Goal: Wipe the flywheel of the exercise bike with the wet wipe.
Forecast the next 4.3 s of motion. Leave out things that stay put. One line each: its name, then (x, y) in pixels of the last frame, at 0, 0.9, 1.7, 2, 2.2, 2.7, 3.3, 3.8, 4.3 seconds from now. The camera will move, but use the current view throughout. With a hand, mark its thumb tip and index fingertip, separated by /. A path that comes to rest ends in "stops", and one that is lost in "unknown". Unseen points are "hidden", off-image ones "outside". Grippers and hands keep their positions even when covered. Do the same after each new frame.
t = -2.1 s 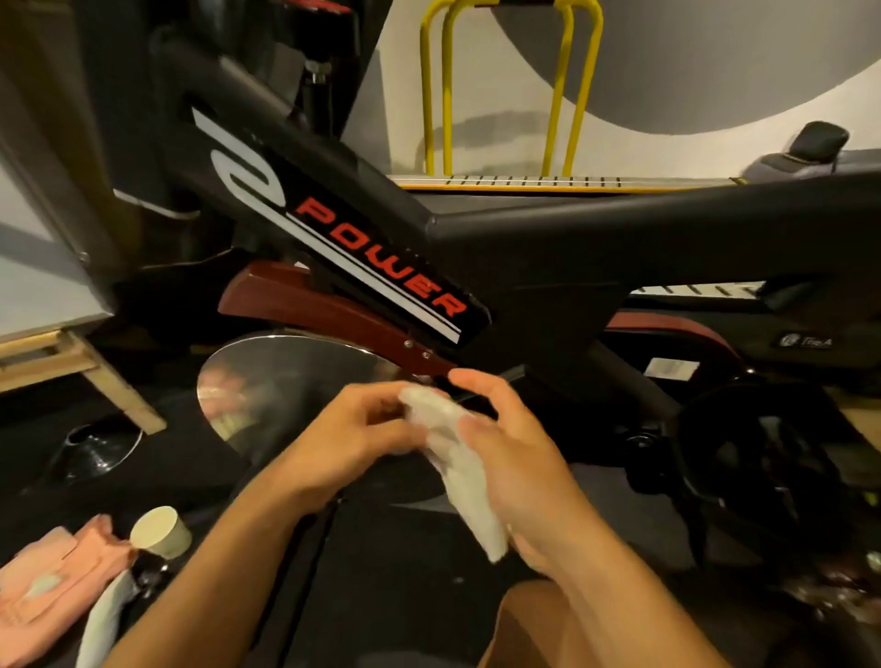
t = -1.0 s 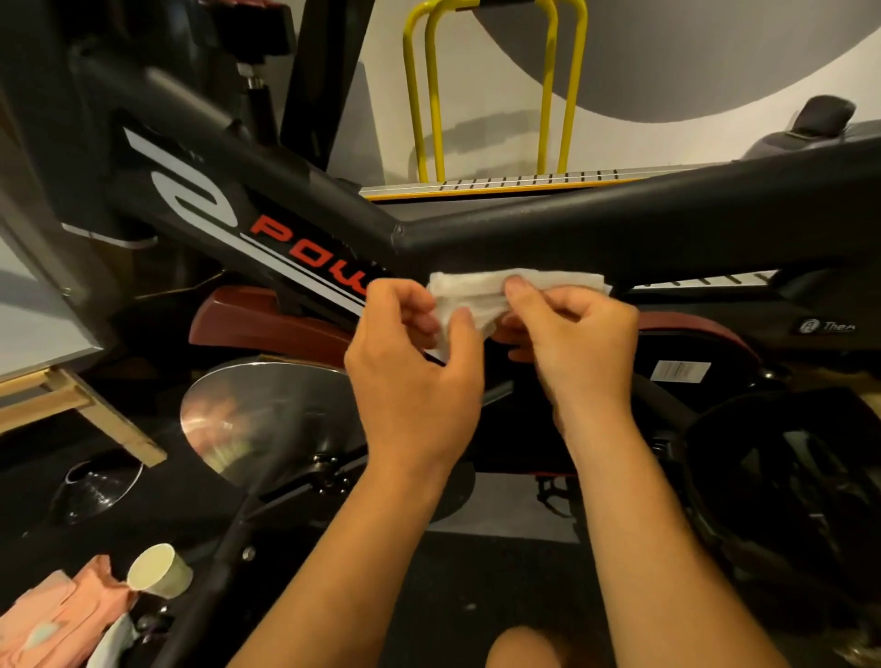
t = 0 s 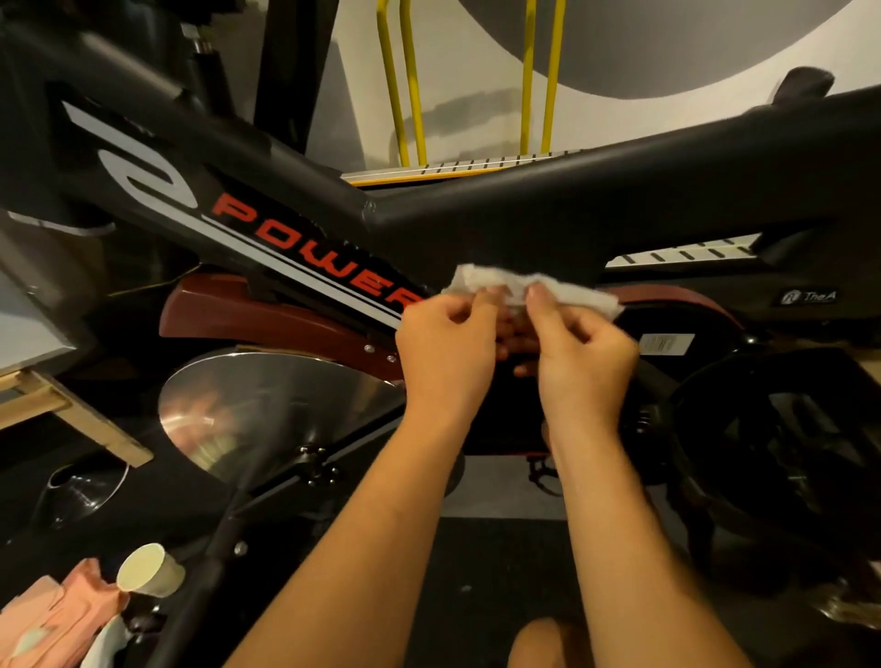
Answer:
white wet wipe: (520, 288) (471, 308) (547, 342) (514, 303) (566, 348) (496, 331) (528, 344) (526, 316) (513, 349)
left hand: (491, 291)/(511, 319) (437, 290)/(445, 325) (518, 331)/(522, 359) (487, 293)/(498, 326) (540, 342)/(538, 366) (461, 335)/(473, 344) (487, 330)/(496, 343) (499, 304)/(509, 325) (463, 361)/(477, 384)
right hand: (535, 286)/(528, 304) (477, 324)/(473, 321) (554, 365)/(546, 359) (515, 318)/(518, 330) (567, 371)/(563, 362) (505, 324)/(511, 335) (543, 330)/(552, 348) (534, 324)/(536, 336) (525, 328)/(538, 349)

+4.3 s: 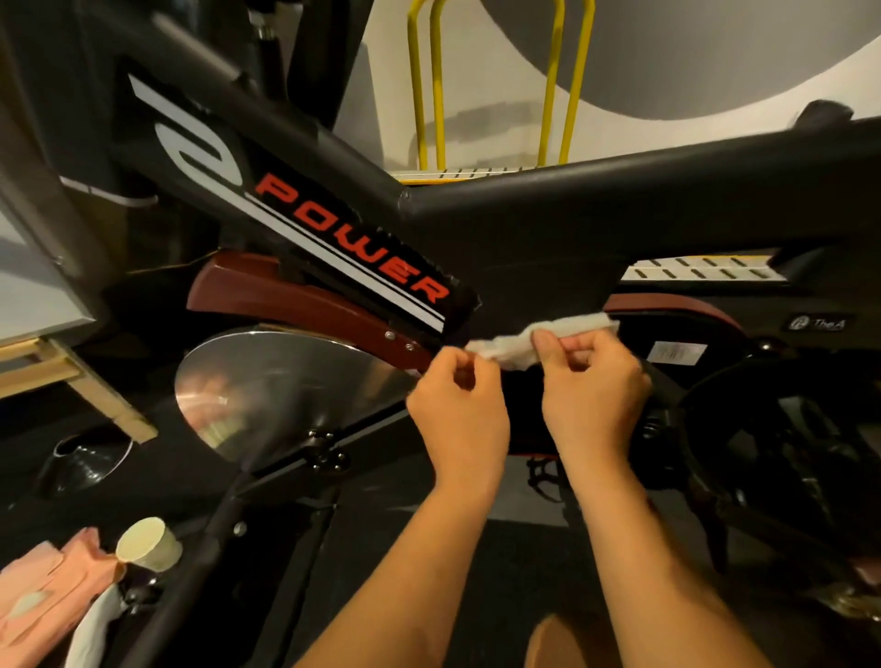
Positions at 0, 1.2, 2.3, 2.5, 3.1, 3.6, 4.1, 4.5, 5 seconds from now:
white wet wipe: (530, 344) (464, 395) (468, 380) (426, 400) (420, 395) (507, 362) (534, 363) (365, 428) (319, 436)
left hand: (480, 353)/(494, 375) (401, 429)/(385, 399) (507, 447)/(481, 378) (449, 476)/(431, 411) (435, 471)/(426, 397) (520, 421)/(534, 373) (518, 419)/(533, 374) (393, 490)/(362, 432) (316, 498)/(313, 439)
right hand: (543, 326)/(554, 346) (490, 396)/(489, 371) (514, 431)/(498, 412) (501, 449)/(489, 441) (526, 444)/(523, 430) (536, 465)/(524, 452) (481, 516)/(481, 509) (463, 525)/(463, 523) (427, 536)/(424, 533)

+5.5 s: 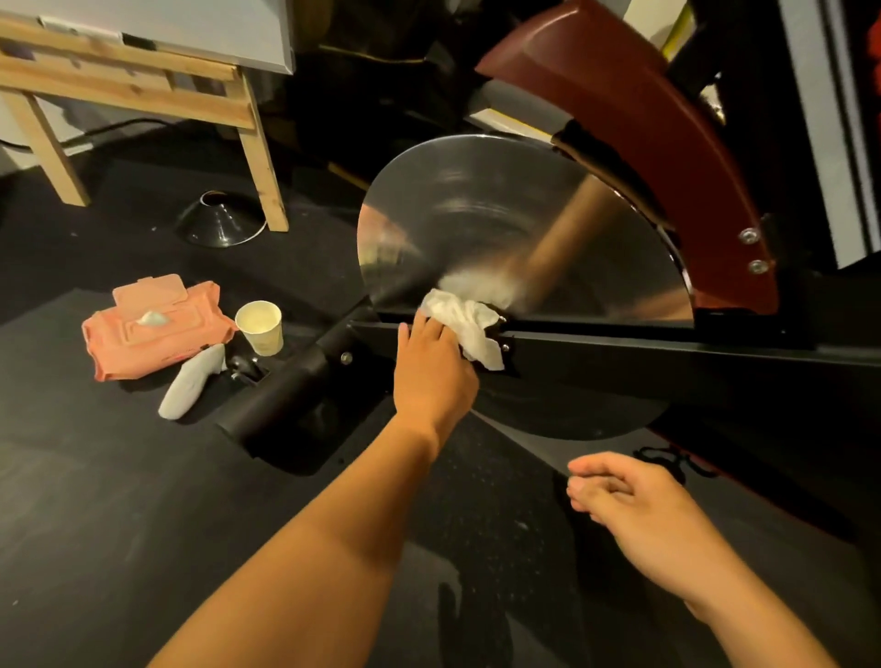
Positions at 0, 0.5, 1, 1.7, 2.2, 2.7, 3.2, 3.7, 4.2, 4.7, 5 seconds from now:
white wet wipe: (465, 322) (470, 299) (444, 312) (351, 326) (435, 313) (343, 294) (431, 306) (460, 241) (506, 184) (634, 231) (479, 177)
left hand: (455, 356)/(464, 318) (466, 309)/(465, 335) (450, 352)/(460, 340) (352, 360)/(355, 325) (438, 353)/(453, 319) (366, 320)/(359, 317) (444, 373)/(433, 315) (462, 280)/(463, 277) (536, 258)/(541, 211) (579, 277)/(608, 246) (484, 246)/(491, 214)
right hand: (568, 480)/(565, 471) (556, 472)/(552, 462) (565, 471)/(555, 446) (563, 474)/(549, 449) (515, 469)/(498, 444) (563, 505)/(548, 484) (540, 508)/(525, 484) (579, 505)/(571, 483) (577, 517)/(569, 499) (564, 499)/(556, 475) (647, 382)/(646, 362)

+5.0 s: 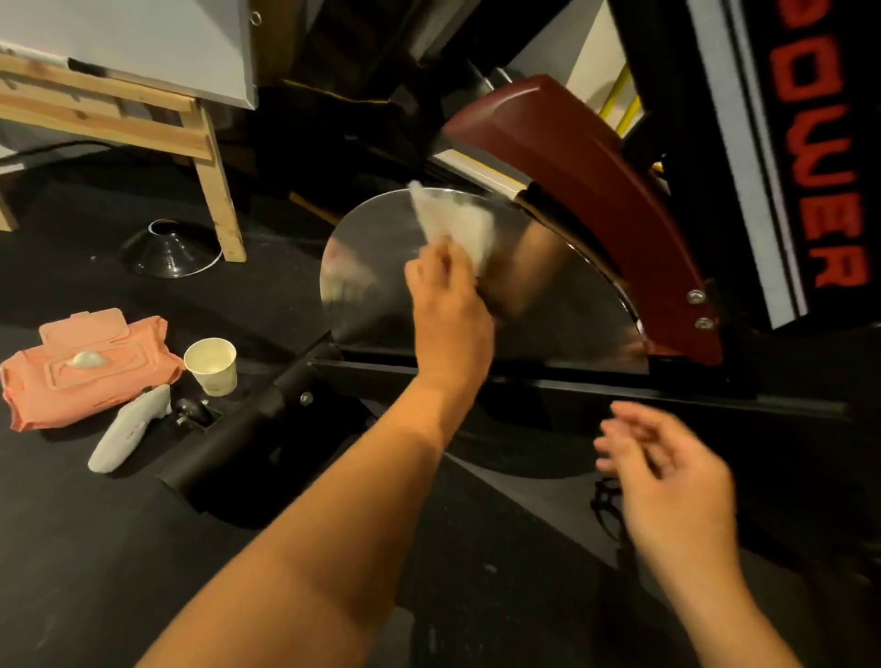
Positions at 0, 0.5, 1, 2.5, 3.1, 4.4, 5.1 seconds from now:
white wet wipe: (445, 225) (447, 225) (480, 229) (418, 265) (606, 347) (377, 426) (425, 428)
left hand: (450, 291)/(456, 260) (449, 297)/(461, 275) (472, 291)/(483, 273) (422, 310)/(424, 284) (583, 376)/(591, 374) (381, 425)/(373, 420) (424, 432)/(435, 427)
right hand: (609, 428)/(607, 409) (653, 396)/(654, 382) (681, 404)/(713, 381) (674, 409)/(707, 382) (684, 410)/(713, 379) (678, 406)/(713, 381) (700, 405)/(688, 397)

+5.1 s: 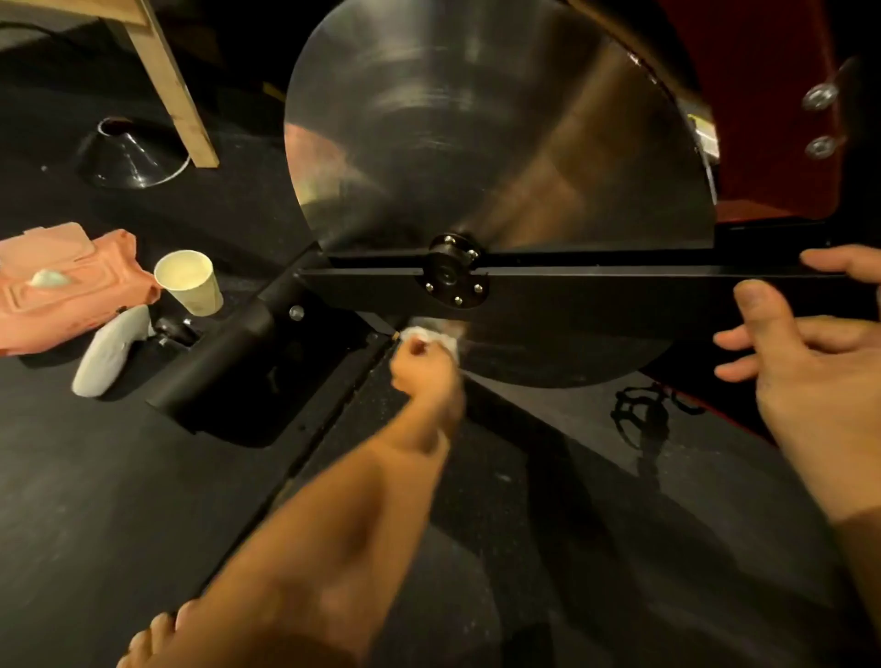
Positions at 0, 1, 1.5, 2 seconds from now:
white wet wipe: (429, 340) (574, 362) (650, 344) (743, 383)
left hand: (429, 345)/(440, 339) (582, 372)/(578, 359) (680, 362)/(683, 358) (714, 405)/(737, 393)
right hand: (797, 271)/(761, 273) (836, 305)/outside (701, 360)/(718, 349) (729, 382)/(727, 389)

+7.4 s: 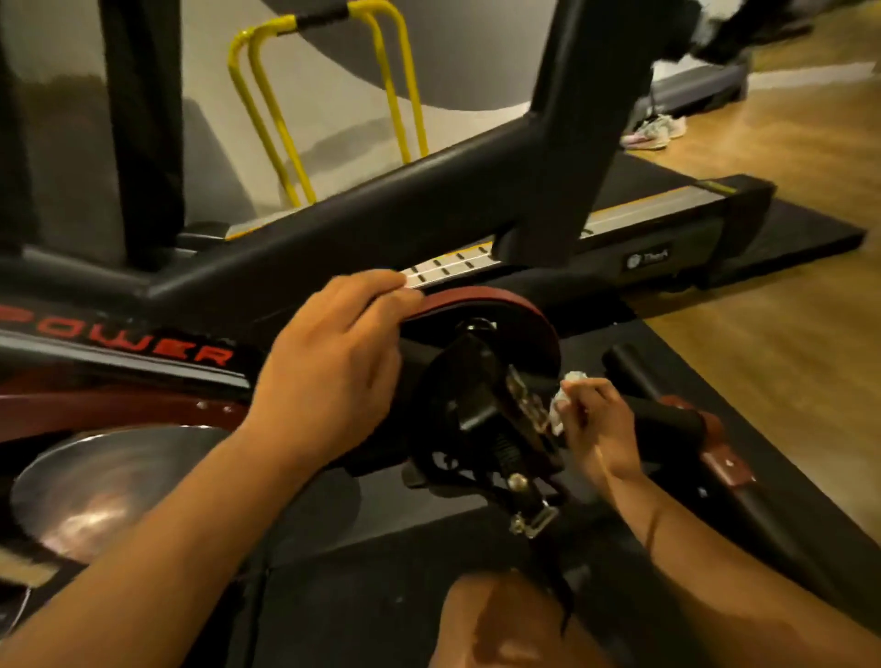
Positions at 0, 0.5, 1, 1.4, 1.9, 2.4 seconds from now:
white wet wipe: (566, 398) (632, 445) (599, 448) (623, 426) (650, 400) (688, 407)
left hand: (378, 327)/(397, 291) (584, 449)/(589, 402) (555, 422)/(587, 371) (569, 420)/(589, 373) (564, 439)/(587, 377) (569, 432)/(589, 378)
right hand: (561, 393)/(563, 396) (639, 442)/(649, 427) (600, 442)/(609, 438) (548, 449)/(552, 435) (669, 409)/(655, 401) (702, 429)/(689, 410)

